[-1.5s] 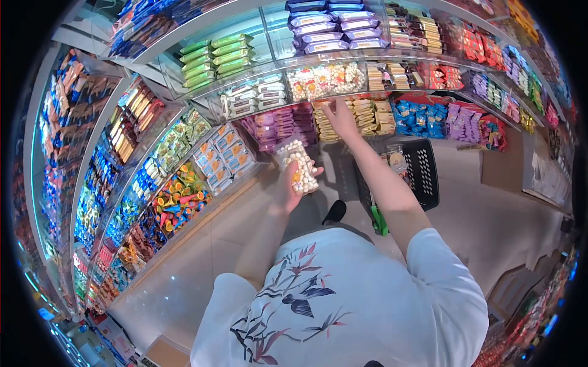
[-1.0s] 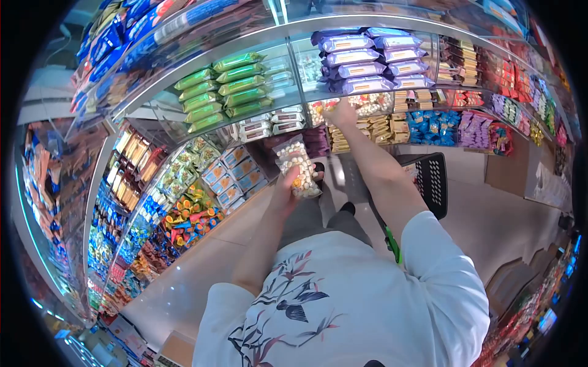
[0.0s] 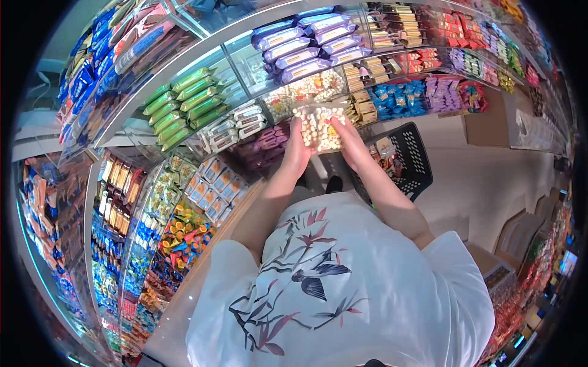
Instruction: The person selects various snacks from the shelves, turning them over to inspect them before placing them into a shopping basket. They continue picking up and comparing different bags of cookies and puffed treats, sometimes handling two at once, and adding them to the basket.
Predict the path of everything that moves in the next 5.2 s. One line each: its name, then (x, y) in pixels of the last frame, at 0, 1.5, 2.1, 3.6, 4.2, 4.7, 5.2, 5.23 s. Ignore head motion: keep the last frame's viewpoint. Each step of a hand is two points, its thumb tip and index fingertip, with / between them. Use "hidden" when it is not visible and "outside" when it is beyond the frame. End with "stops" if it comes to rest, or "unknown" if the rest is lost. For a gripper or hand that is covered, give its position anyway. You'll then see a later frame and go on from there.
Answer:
clear bag of white puffed balls: (310, 128) (313, 160) (302, 165) (297, 147) (302, 145) (301, 143) stops
clear bag of white puffed balls: (329, 128) (332, 156) (338, 153) (344, 154) (342, 153) (340, 156) stops
left hand: (303, 120)/(308, 113) (320, 159)/(318, 144) (287, 159)/(301, 142) (301, 150)/(279, 124) (309, 151)/(288, 126) (313, 151)/(293, 128) (309, 151)/(273, 123) (309, 151)/(273, 124)
right hand: (335, 118)/(328, 110) (339, 152)/(346, 124) (345, 140)/(334, 129) (353, 140)/(337, 128) (353, 139)/(338, 128) (349, 141)/(335, 130) stops

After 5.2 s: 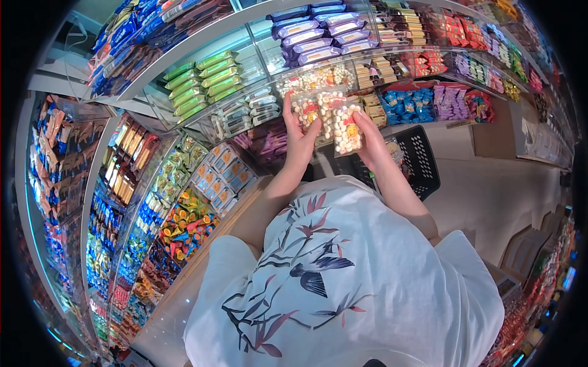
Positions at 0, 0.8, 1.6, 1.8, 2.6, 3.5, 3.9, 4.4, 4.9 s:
clear bag of white puffed balls: (310, 112) (313, 110) (319, 125) (319, 126) (320, 126) (356, 154) (422, 200) (418, 190) (395, 173)
clear bag of white puffed balls: (346, 129) (334, 141) (351, 122) (351, 123) (360, 113) (364, 158) (426, 212) (424, 191) (400, 173)
left hand: (320, 121)/(288, 95) (311, 114)/(313, 105) (308, 120)/(321, 110) (306, 120)/(321, 109) (315, 123)/(310, 102) (367, 142)/(366, 136) (416, 184)/(416, 176) (415, 171)/(410, 171) (401, 171)/(399, 171)
right hand: (357, 113)/(343, 106) (336, 127)/(329, 123) (360, 107)/(350, 104) (360, 107)/(350, 104) (370, 102)/(357, 100) (369, 146)/(375, 139) (442, 206)/(431, 194) (435, 188)/(428, 186) (402, 166)/(402, 167)

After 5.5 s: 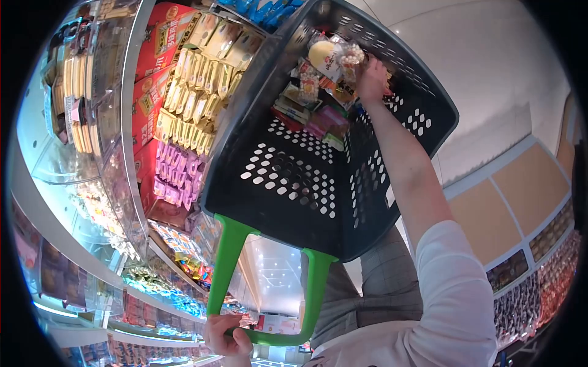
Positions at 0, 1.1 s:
clear bag of white puffed balls: (360, 70) (348, 87)
right hand: (357, 66)/(370, 56) (297, 88)/(313, 86)

